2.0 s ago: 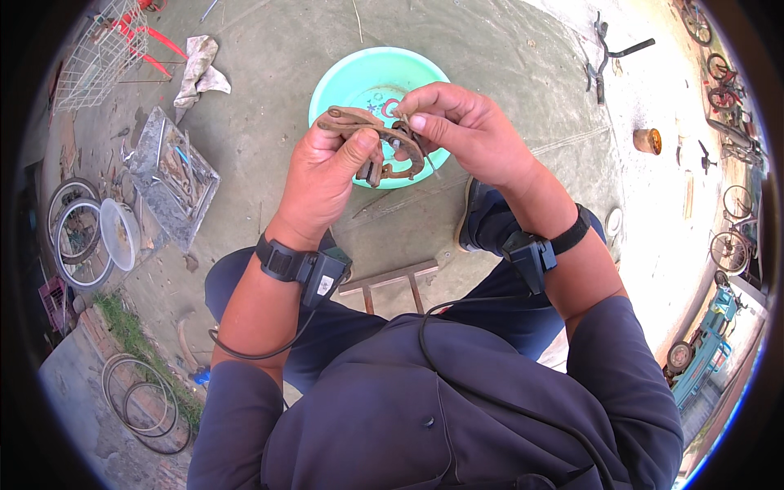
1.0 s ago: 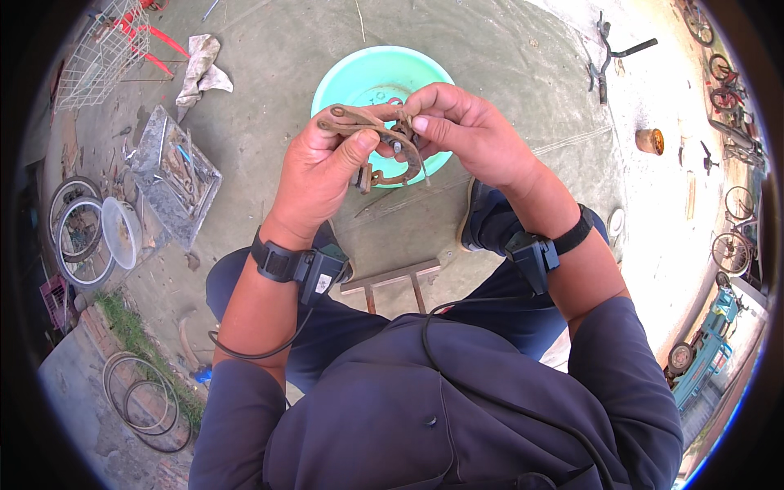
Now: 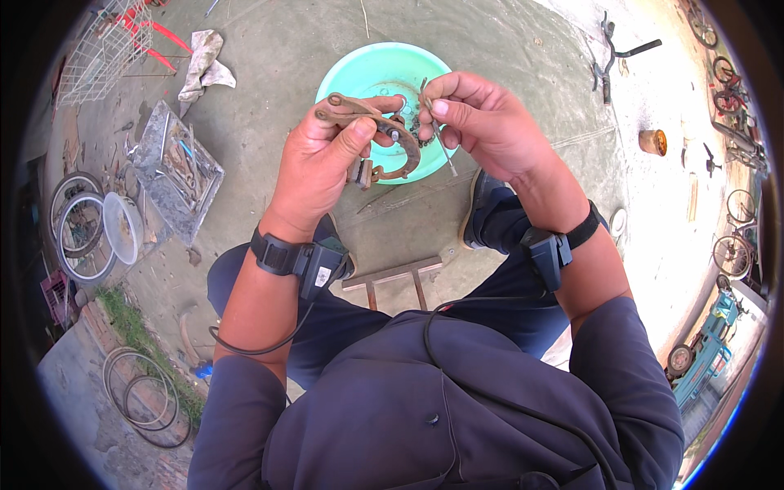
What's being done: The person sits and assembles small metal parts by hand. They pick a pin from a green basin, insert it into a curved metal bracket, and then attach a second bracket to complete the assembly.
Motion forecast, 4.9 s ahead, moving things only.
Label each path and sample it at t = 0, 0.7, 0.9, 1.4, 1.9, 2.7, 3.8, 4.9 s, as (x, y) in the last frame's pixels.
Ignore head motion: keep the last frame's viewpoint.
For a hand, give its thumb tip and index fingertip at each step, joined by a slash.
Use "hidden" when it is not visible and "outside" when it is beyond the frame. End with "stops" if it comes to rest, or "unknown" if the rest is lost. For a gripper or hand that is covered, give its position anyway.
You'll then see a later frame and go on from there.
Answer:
wire brake spring: (436, 126) (416, 131) (415, 129) (412, 112) (418, 102) (418, 104) (440, 110) (438, 108)
right hand: (438, 103)/(426, 103) (425, 118)/(411, 113) (424, 117)/(410, 111) (426, 114)/(410, 108) (430, 104)/(418, 98) (427, 105)/(416, 103) (447, 96)/(436, 81) (427, 102)/(415, 113)

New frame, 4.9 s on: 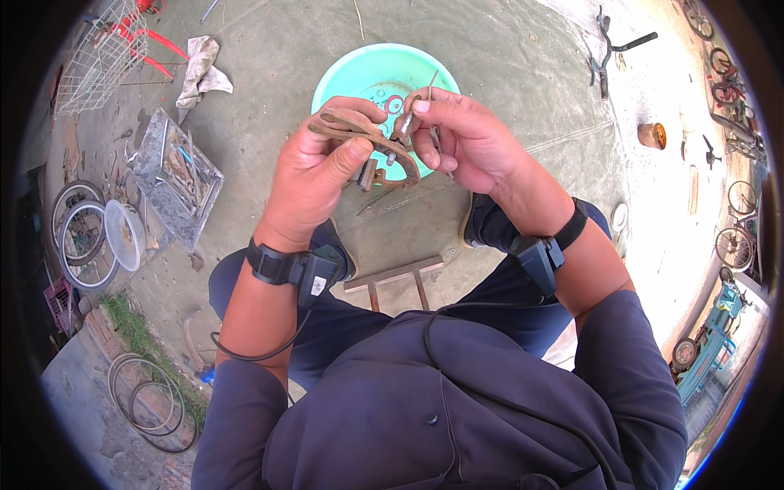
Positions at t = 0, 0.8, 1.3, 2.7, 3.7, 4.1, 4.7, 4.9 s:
rusty brake caliper with pads: (377, 143) (383, 138) (379, 133) (390, 134) (400, 135) (399, 141) (399, 132) (398, 131)
wire brake spring: (431, 108) (449, 98) (442, 110) (441, 108) (442, 105) (441, 110) (442, 101) (439, 103)
left hand: (366, 143)/(374, 127) (367, 136)/(372, 124) (365, 127)/(370, 116) (354, 116)/(364, 91) (359, 125)/(367, 101) (370, 128)/(378, 102) (376, 124)/(389, 116) (374, 121)/(391, 118)
right hand: (420, 103)/(408, 114) (408, 114)/(400, 88) (398, 140)/(387, 109) (422, 130)/(407, 117) (428, 117)/(411, 116) (424, 126)/(406, 120) (424, 114)/(407, 112) (421, 115)/(406, 115)

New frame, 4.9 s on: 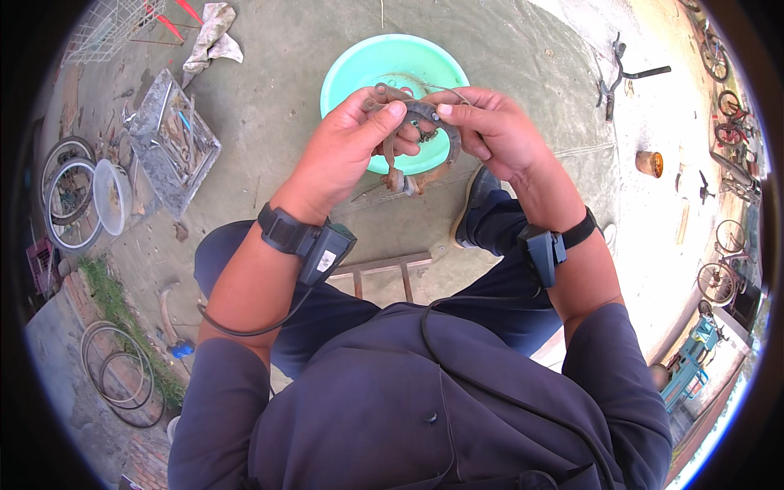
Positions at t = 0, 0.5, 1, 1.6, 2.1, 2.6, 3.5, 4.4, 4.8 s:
rusty brake caliper with pads: (418, 119) (413, 123) (409, 122) (409, 123) (409, 125) (410, 125) (426, 101) (432, 93) (454, 83)
wire brake spring: (462, 98) (451, 104) (450, 109) (453, 102) (453, 110) (450, 106) (469, 83) (472, 72) hidden
left hand: (397, 105)/(411, 106) (397, 101)/(408, 114) (398, 101)/(407, 112) (394, 99)/(406, 109) (393, 102)/(403, 113) (392, 101)/(406, 111) (378, 96)/(392, 107) (336, 69)/(350, 72) (157, 251)/(165, 241)
right hand: (444, 107)/(427, 105) (436, 112)/(417, 111) (431, 124)/(414, 111) (442, 119)/(417, 110) (427, 116)/(408, 109) (434, 115)/(417, 113) (455, 91)/(439, 88) (470, 78)/(449, 76) (491, 74)/(472, 72)

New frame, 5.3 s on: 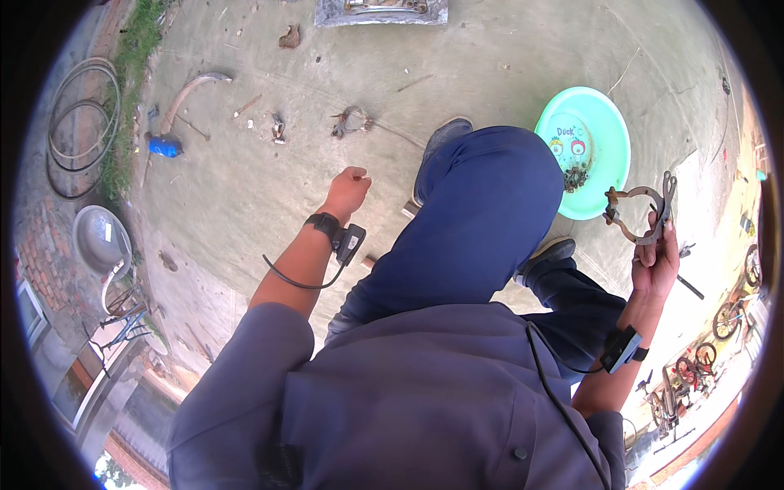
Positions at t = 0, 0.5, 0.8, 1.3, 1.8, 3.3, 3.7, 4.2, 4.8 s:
rusty brake caliper with pads: (648, 211) (642, 195) (640, 186) (637, 189) (632, 198) (658, 208) stops
rusty brake caliper with cable: (352, 120) (352, 120) (352, 120) (352, 120) (437, 81) hidden (627, 155) stops
left hand: (368, 179)/(365, 173) (385, 148)/(371, 134) (383, 143)/(368, 130) (381, 134)/(371, 128) (444, 121)/(440, 109) (662, 195)/(657, 178) (664, 196)/(655, 198) stops
right hand: (669, 227)/(660, 213) (663, 207)/(653, 195) (662, 198)/(652, 185) (660, 197)/(648, 186) (654, 207)/(644, 195) (674, 223)/(668, 207) (672, 221)/(663, 207) (667, 216)/(656, 203) (668, 215)/(658, 200)

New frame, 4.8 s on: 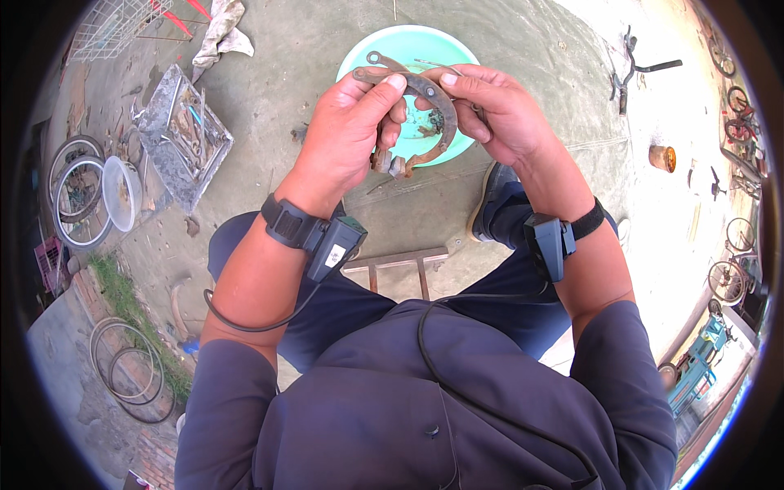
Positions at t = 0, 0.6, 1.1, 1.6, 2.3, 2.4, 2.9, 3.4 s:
wire brake spring: (456, 75) (458, 76) (457, 78) (465, 76) stops

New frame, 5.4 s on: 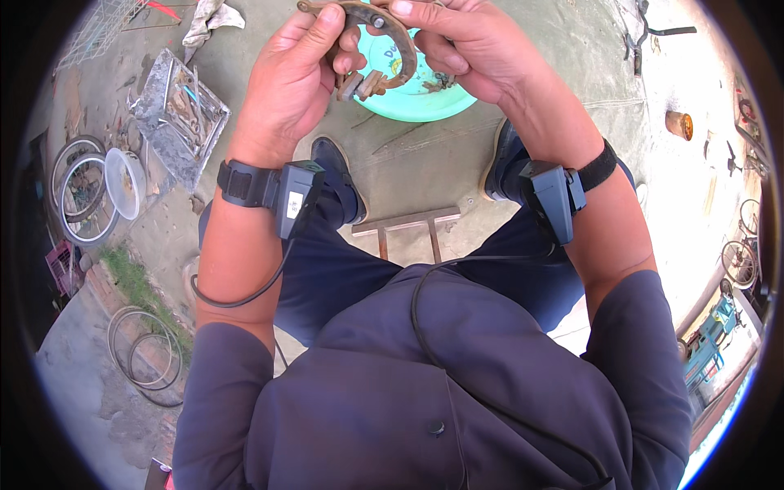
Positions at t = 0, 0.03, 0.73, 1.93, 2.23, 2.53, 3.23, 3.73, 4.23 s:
rusty brake caliper with pads: (372, 28) (364, 25) (306, 33) (325, 29) (332, 29) (340, 27) (349, 24) outside (349, 7)
left hand: (325, 8)/(353, 17) (314, 8)/(343, 18) (258, 15)/(283, 27) (287, 15)/(309, 20) (292, 16)/(317, 21) (299, 27)/(321, 23) (321, 25)/(329, 23) (388, 46)/(359, 38) (396, 54)/(376, 48)
right hand: (408, 6)/(387, 10) (396, 3)/(375, 6) outside/(309, 3) (358, 2)/(336, 5) (361, 7)/(341, 7) (366, 1)/(348, 4) (377, 0)/(358, 1) outside (379, 1)/outside

